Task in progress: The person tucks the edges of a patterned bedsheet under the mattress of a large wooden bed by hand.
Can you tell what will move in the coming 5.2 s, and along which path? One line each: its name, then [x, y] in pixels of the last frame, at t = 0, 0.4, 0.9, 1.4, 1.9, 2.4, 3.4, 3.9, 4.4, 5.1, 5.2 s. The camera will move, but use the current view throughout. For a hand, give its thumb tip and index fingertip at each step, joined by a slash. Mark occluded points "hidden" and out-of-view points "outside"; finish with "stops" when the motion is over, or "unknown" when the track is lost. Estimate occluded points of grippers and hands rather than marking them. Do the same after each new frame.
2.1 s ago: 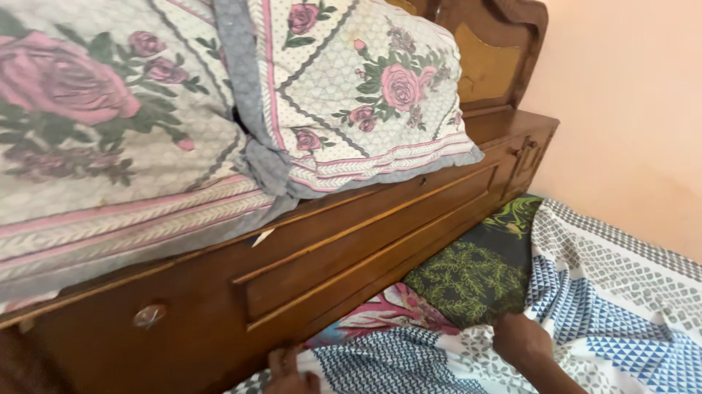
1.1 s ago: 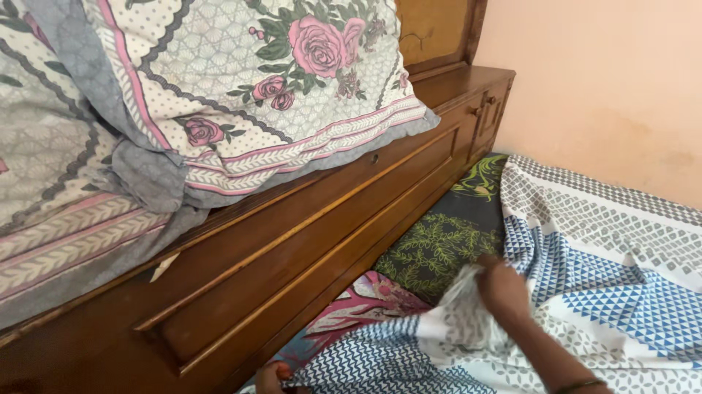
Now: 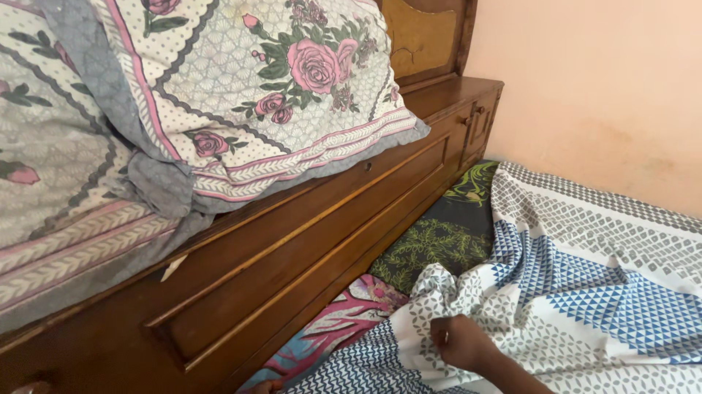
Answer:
blue, grey and white patterned bedsheet: [543, 301] [529, 313] [510, 346] [512, 376] [527, 391] outside [486, 336] [489, 339] [478, 332] [499, 343] [467, 380]
left hand: [282, 369]/[274, 361] [285, 384]/[276, 372] [300, 378]/[288, 361] [288, 367]/[280, 363] [277, 384]/[267, 366] [274, 379]/[270, 363] [284, 371]/[268, 374] [287, 378]/[272, 380] [276, 376]/[266, 369] [280, 379]/[273, 375] [282, 376]/[276, 371]
right hand: [442, 341]/[441, 341] [449, 354]/[442, 345] [442, 310]/[442, 308] [449, 272]/[447, 267] [468, 302]/[456, 266] [489, 302]/[482, 294] [409, 321]/[384, 301] [409, 328]/[401, 319] [400, 307]/[400, 306] [410, 286]/[410, 286] [412, 275]/[414, 268]

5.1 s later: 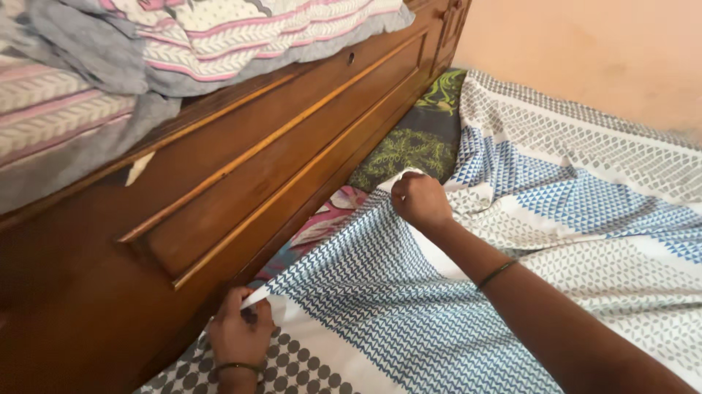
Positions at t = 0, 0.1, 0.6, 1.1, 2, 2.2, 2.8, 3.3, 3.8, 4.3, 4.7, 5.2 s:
blue, grey and white patterned bedsheet: [488, 241] [457, 277] [455, 275] [480, 228] [457, 245] [448, 241] [458, 250] [452, 249] [489, 262] [555, 267] [555, 220] [538, 149]
left hand: [262, 295]/[253, 292] [264, 292]/[256, 289] [249, 301]/[236, 297] [226, 306]/[222, 297] [276, 279]/[275, 265] [271, 260]/[269, 257] [280, 267]/[272, 257] [303, 271]/[288, 243] [311, 280]/[290, 249] [363, 260]/[343, 226] [399, 226]/[387, 217] [379, 186]/[369, 189]
right hand: [396, 194]/[395, 195] [399, 182]/[401, 175] [407, 162]/[405, 157] [375, 175]/[374, 174] [332, 224]/[312, 209] [324, 216]/[322, 215] [317, 228]/[321, 212] [305, 253]/[311, 227] [329, 261]/[332, 238] [397, 227]/[398, 203] [416, 231]/[417, 212] [411, 195]/[398, 169]

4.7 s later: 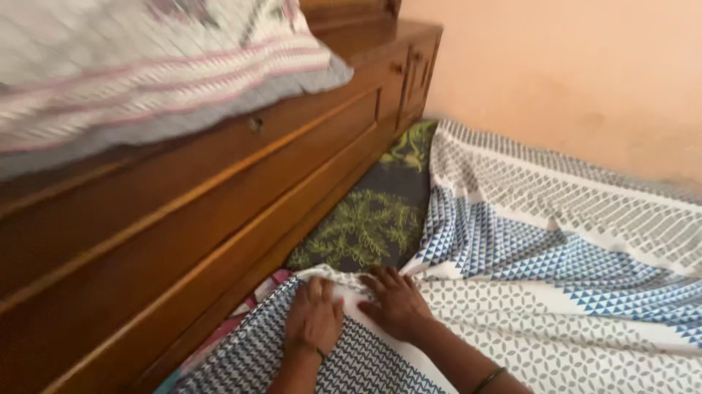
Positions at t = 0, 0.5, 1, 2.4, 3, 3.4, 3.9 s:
blue, grey and white patterned bedsheet: [516, 285] [492, 198] [504, 174] [444, 207] [443, 204] [444, 203] [450, 192]
left hand: [339, 298]/[328, 285] [321, 244]/[311, 248] [333, 264]/[318, 259] [281, 282]/[270, 260] [285, 291]/[271, 272] [278, 293]/[272, 267] [275, 301]/[270, 283]
right hand: [358, 305]/[363, 277] [356, 255]/[343, 223] [381, 269]/[357, 236] [411, 135]/[410, 130] [385, 226]/[370, 213] [386, 219]/[380, 218] [392, 194]/[387, 191]

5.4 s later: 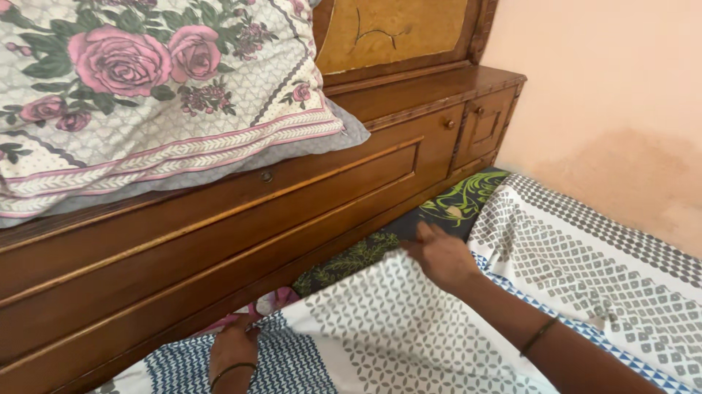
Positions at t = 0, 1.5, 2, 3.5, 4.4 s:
blue, grey and white patterned bedsheet: [461, 323] [430, 345] [431, 360] [456, 363] [449, 334]
left hand: [256, 329]/[252, 321] [267, 315]/[263, 315] [266, 321]/[259, 311] [259, 355]/[260, 340] [244, 319]/[240, 317]
right hand: [411, 259]/[403, 249] [409, 278]/[397, 271] [416, 270]/[409, 267] [415, 294]/[393, 320] [362, 247]/[360, 249]

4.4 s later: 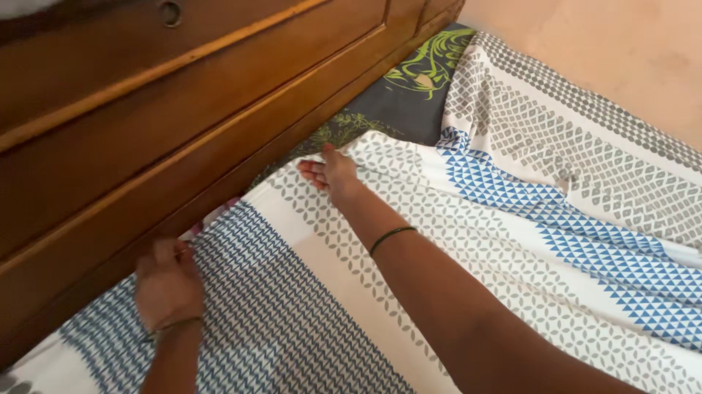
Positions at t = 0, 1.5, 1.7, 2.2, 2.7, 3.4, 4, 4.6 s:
blue, grey and white patterned bedsheet: [439, 235] [436, 223] [433, 223] [424, 226] [437, 217] [468, 221] [487, 213] [497, 209]
left hand: [188, 252]/[181, 251] [221, 214]/[221, 209] [227, 222]/[227, 219] [229, 218]/[238, 203] [237, 219]/[240, 210] [307, 218]/[285, 190] [322, 216]/[287, 189] [351, 229]/[330, 194]
right hand: [328, 149]/[324, 151] [326, 145]/[327, 146] [326, 158]/[325, 157] [320, 162]/[321, 153] [310, 152]/[314, 154] [306, 194]/[299, 168] [320, 204]/[299, 178] [387, 174]/[374, 163]

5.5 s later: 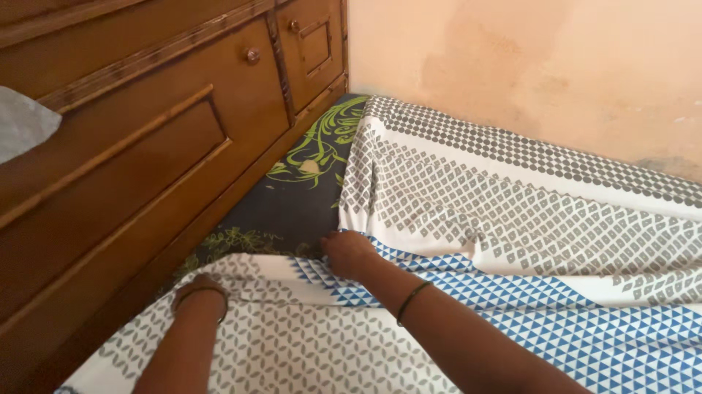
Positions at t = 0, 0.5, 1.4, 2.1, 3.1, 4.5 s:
blue, grey and white patterned bedsheet: [439, 279] [394, 299] [392, 247] [384, 254] [392, 223] [376, 233]
left hand: [211, 299]/[204, 274] [225, 270]/[218, 259] [204, 293]/[200, 291] [218, 293]/[212, 292] [233, 278]/[227, 290] [218, 293]/[211, 298]
right hand: [332, 263]/[324, 250] [340, 250]/[340, 240] [355, 152]/[355, 151] [319, 205]/[299, 198] [305, 214]/[304, 216] [283, 223]/[276, 224]

